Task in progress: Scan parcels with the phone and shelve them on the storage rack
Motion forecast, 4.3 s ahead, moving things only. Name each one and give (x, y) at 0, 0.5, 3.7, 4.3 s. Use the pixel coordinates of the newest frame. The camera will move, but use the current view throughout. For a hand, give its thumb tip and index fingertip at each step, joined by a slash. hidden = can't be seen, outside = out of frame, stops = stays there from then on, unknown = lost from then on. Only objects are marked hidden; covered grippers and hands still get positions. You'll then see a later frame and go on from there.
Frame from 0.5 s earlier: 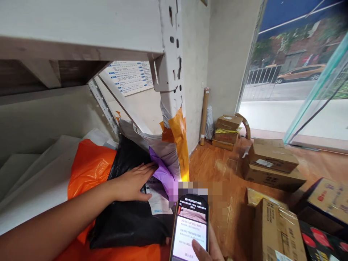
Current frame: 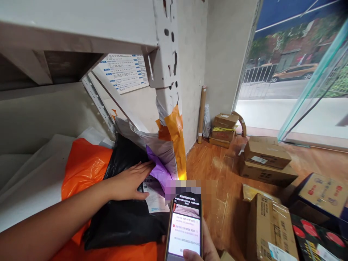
smartphone: hidden (183, 227) hidden (183, 217)
black plastic mailer bag: (125, 207) (124, 208) (121, 249) (121, 249)
purple printed mailer bag: (160, 170) (160, 170) (134, 186) (133, 187)

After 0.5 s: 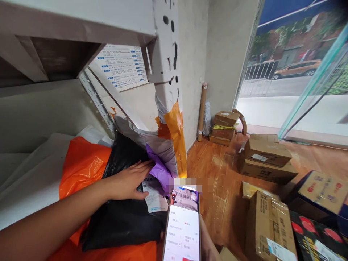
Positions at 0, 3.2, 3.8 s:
smartphone: (183, 226) hidden (183, 219)
black plastic mailer bag: (123, 207) (120, 249) (120, 249)
purple printed mailer bag: (160, 169) (133, 185) (132, 187)
left hand: (146, 195)/(155, 169) (121, 211)/(140, 210) (125, 213)/(142, 208)

